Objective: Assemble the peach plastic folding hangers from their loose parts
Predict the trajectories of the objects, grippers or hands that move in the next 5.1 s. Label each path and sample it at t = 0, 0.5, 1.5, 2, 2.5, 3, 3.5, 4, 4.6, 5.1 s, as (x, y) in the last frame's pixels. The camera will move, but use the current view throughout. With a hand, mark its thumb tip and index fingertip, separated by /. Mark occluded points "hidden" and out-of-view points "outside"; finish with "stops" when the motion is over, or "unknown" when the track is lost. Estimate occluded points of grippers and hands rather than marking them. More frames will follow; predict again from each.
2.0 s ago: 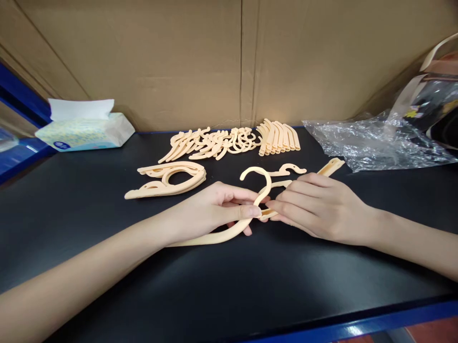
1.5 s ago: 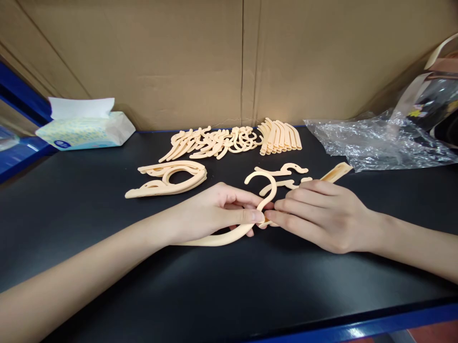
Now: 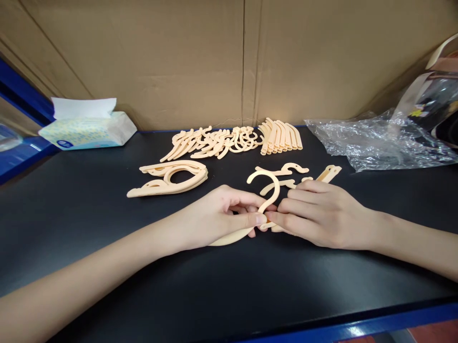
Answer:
peach slotted hanger arm: (308, 198) (302, 197) (296, 196) (292, 198) (293, 198) (293, 198) (293, 198) (299, 190) stops
left hand: (270, 220)/(274, 229) (269, 213)/(273, 225) (271, 209)/(270, 223) (270, 210)/(269, 220) (271, 209)/(271, 220) (270, 208)/(269, 219) (271, 209)/(270, 220) (273, 204)/(259, 217) (274, 206)/(261, 220) (271, 205)/(264, 230)
right hand: (279, 216)/(275, 217) (274, 216)/(277, 216) (273, 221)/(272, 213) (277, 225)/(271, 216) (278, 224)/(270, 215) (279, 224)/(271, 216) (278, 223)/(268, 214) (278, 214)/(274, 207) stops

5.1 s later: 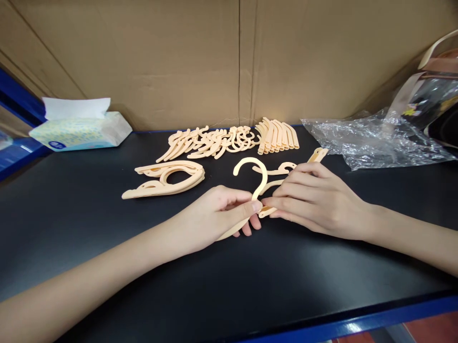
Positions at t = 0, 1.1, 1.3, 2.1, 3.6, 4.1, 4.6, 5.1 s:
left hand: (268, 204)/(262, 230) (269, 213)/(265, 228) (269, 211)/(263, 230) (270, 210)/(264, 226) (268, 205)/(262, 223) (266, 207)/(266, 219) (270, 209)/(264, 219) (269, 204)/(262, 229)
right hand: (273, 210)/(270, 207) (277, 205)/(273, 204) (275, 210)/(273, 206) (276, 214)/(270, 208) (280, 203)/(267, 202) (280, 204)/(266, 204) (276, 211)/(275, 215) (276, 206)/(276, 211)

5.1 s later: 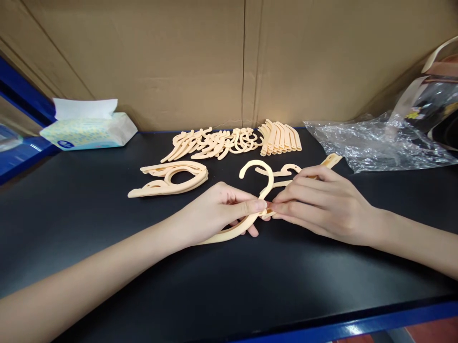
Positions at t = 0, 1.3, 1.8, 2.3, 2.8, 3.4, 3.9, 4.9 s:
peach hanger arm with hook attached: (245, 224) (245, 231) (245, 230) (244, 229) (244, 219) (245, 213) (246, 213) (261, 222)
peach slotted hanger arm: (303, 187) (306, 194) (302, 198) (300, 198) (301, 193) (294, 187) (284, 182) (277, 179)
left hand: (271, 205)/(264, 230) (272, 219)/(272, 234) (272, 213)/(269, 234) (267, 208)/(264, 237) (261, 211)/(248, 231) (268, 219)/(245, 224) (268, 221)/(245, 223) (265, 226)/(249, 229)
right hand: (278, 207)/(278, 212) (280, 215)/(277, 219) (274, 224)/(279, 221) (276, 223)/(280, 221) (277, 220)/(279, 216) (278, 211)/(282, 204) (277, 209)/(281, 196) (277, 203)/(281, 202)

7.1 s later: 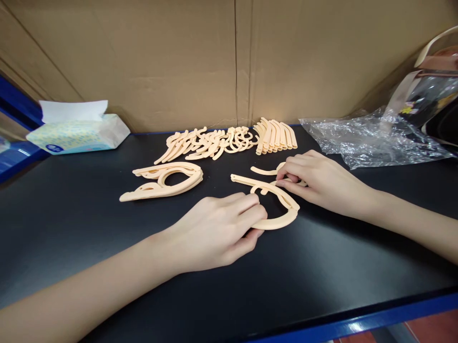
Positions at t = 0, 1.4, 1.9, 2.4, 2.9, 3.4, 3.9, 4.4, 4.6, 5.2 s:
peach hanger arm with hook attached: (266, 225) (272, 227) (270, 226) (267, 236) (276, 237) (276, 236) (276, 236) (277, 236) (278, 234) (280, 232)
small peach notched hanger extension: (282, 182) (282, 177) (284, 178) (273, 206) (270, 206) (268, 204) (270, 199) (272, 199) (273, 195) (276, 188)
left hand: (257, 227)/(256, 228) (262, 232)/(271, 221) (258, 233)/(277, 224) (278, 257)/(270, 237) (270, 239)/(265, 240) (271, 238)/(265, 241) (269, 237)/(264, 239) stops
right hand: (278, 182)/(282, 185) (284, 175)/(292, 181) (291, 176)/(281, 174) (276, 212)/(272, 211) (276, 213)/(274, 210) (276, 210)/(275, 211) (276, 209)/(269, 205) (275, 206)/(267, 202) (276, 201)/(267, 198) (276, 197)/(268, 195)

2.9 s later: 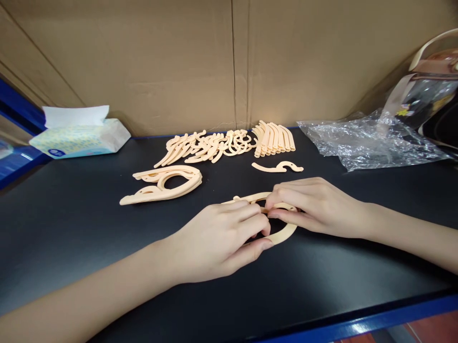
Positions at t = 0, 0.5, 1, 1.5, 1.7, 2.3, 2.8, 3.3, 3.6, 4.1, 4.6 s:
peach slotted hanger arm: (260, 196) (260, 196) (260, 194) (260, 194) (263, 191) (267, 185) stops
small peach notched hanger extension: (268, 209) (266, 207) (268, 202) (270, 201) (271, 198) (274, 191) stops
right hand: (274, 215)/(272, 213) (273, 212)/(273, 214) (274, 212)/(267, 208) (273, 209)/(265, 205) (274, 203)/(266, 200) stops

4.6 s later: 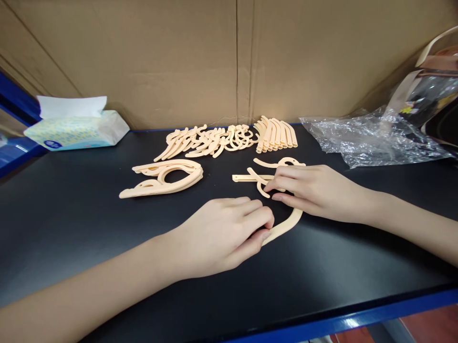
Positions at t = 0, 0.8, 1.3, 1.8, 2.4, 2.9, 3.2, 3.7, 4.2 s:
peach slotted hanger arm: (268, 179) (268, 179) (268, 180) (268, 180) (267, 180) (269, 178) (270, 179) (275, 181) (281, 193)
small peach notched hanger extension: (276, 187) (276, 186) (276, 187) (276, 187) (275, 186) (278, 177) (286, 168) (296, 174) (297, 173)
left hand: (268, 229)/(265, 236) (269, 231)/(263, 236) (270, 232)/(265, 236) (269, 231)/(263, 236) (269, 231)/(264, 236) (269, 232)/(263, 237) (271, 245)/(261, 238) (258, 234)/(258, 236) (248, 235)/(253, 238)
right hand: (276, 196)/(268, 194) (276, 196)/(268, 194) (276, 197)/(268, 192) (276, 197)/(269, 193) (278, 192)/(269, 188) (287, 182)/(276, 179) (293, 175)/(273, 170) (298, 172)/(283, 178) (289, 175)/(285, 176)

